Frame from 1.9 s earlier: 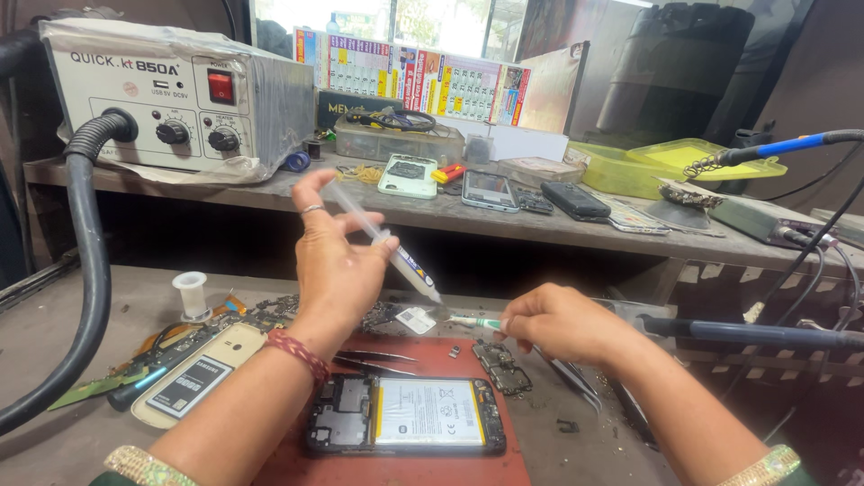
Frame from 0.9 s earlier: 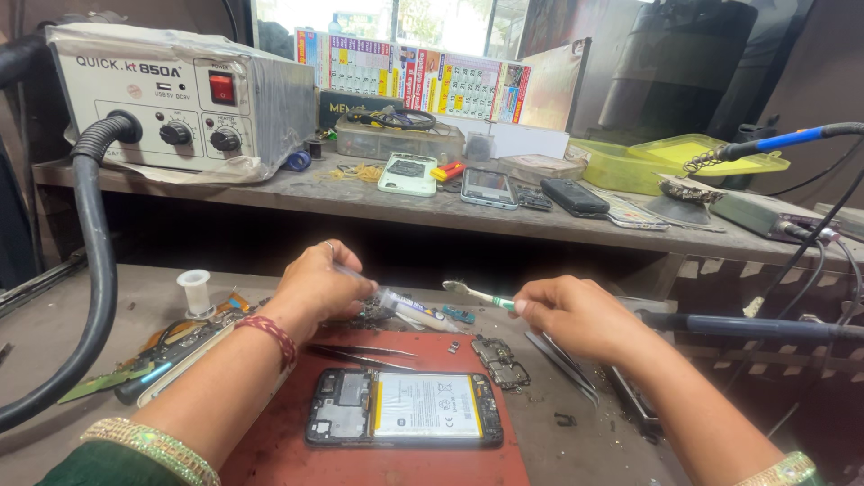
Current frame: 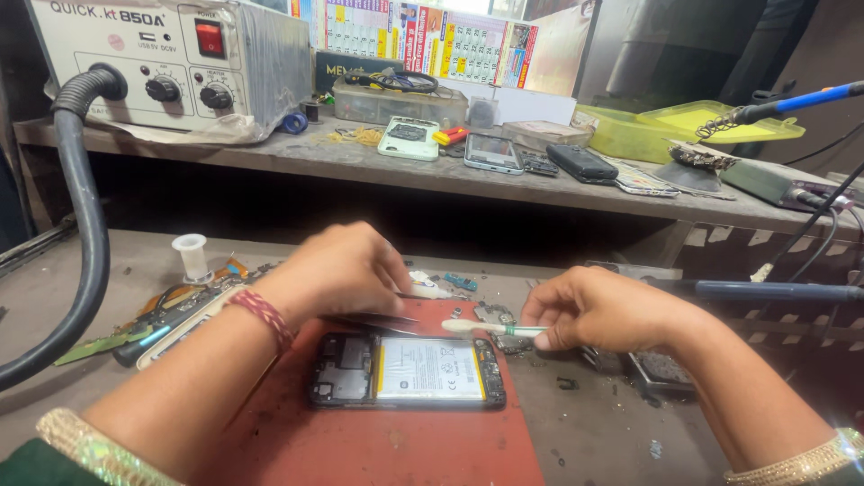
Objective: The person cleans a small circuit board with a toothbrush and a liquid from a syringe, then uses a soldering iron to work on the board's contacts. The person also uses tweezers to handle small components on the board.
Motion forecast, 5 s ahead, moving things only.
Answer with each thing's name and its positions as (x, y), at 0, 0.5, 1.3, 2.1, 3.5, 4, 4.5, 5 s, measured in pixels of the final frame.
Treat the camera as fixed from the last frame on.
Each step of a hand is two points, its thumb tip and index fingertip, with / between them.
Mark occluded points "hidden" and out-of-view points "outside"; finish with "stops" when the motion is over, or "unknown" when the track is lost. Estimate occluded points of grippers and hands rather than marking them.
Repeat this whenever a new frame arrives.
white and green toothbrush: (527, 331) (488, 336) (554, 343) (567, 364) (535, 327) stops
left hand: (403, 311)/(405, 293) (386, 356)/(423, 305) (452, 379)/(488, 342) (448, 379)/(484, 342) (443, 276)/(467, 262) (528, 262)/(525, 267) (610, 298)/(591, 301) (604, 310)/(595, 308)
right hand: (532, 346)/(529, 338) (494, 350)/(490, 341) (562, 359)/(561, 351) (574, 384)/(576, 374) (535, 312)/(526, 293) (600, 292)/(601, 297) (680, 341)/(716, 359) (704, 271)/(698, 266)

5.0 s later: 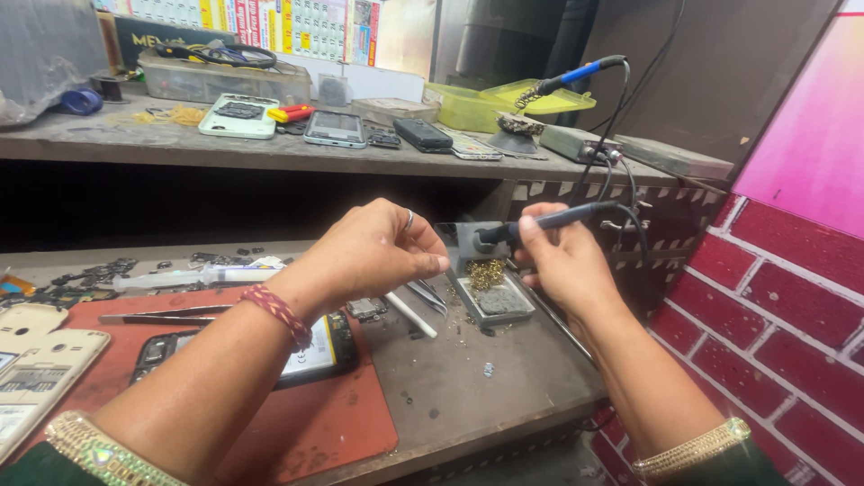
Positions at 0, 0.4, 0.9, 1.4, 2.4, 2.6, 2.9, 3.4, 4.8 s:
dark grey-blue soldering iron: (537, 223) (538, 225) (549, 195) (424, 183) (398, 215) (397, 219) (395, 218) (394, 219) (387, 219)
left hand: (440, 264)/(435, 264) (448, 272)/(445, 267) (433, 209)/(419, 180) (403, 228)/(396, 239) (294, 290)/(296, 288) (299, 311)/(297, 306) (291, 330)/(291, 316) (291, 320)/(289, 311) (290, 320)/(290, 310)
right hand: (521, 220)/(520, 217) (534, 214)/(533, 206) (576, 164)/(570, 168) (450, 130)/(431, 147) (405, 205)/(405, 220) (407, 205)/(408, 219) (404, 204)/(404, 218) (407, 214)/(407, 226) (399, 218)/(401, 223)

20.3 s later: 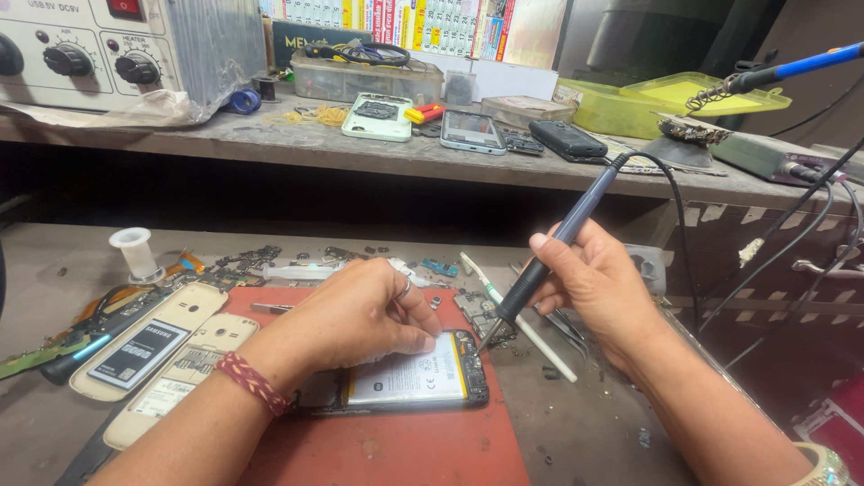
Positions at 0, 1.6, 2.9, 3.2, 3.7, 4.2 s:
dark grey-blue soldering iron: (552, 252) (553, 256) (559, 240) (557, 238) (567, 231) (591, 218)
left hand: (430, 349)/(431, 333) (422, 348)/(429, 332) (421, 271)/(425, 266) (407, 219)/(407, 213) (425, 223)/(424, 218) (496, 315)/(517, 306)
right hand: (539, 240)/(542, 245) (542, 242)/(545, 248) (563, 219)/(555, 237) (559, 223)/(550, 232) (566, 223)/(560, 224) (595, 210)/(585, 210)

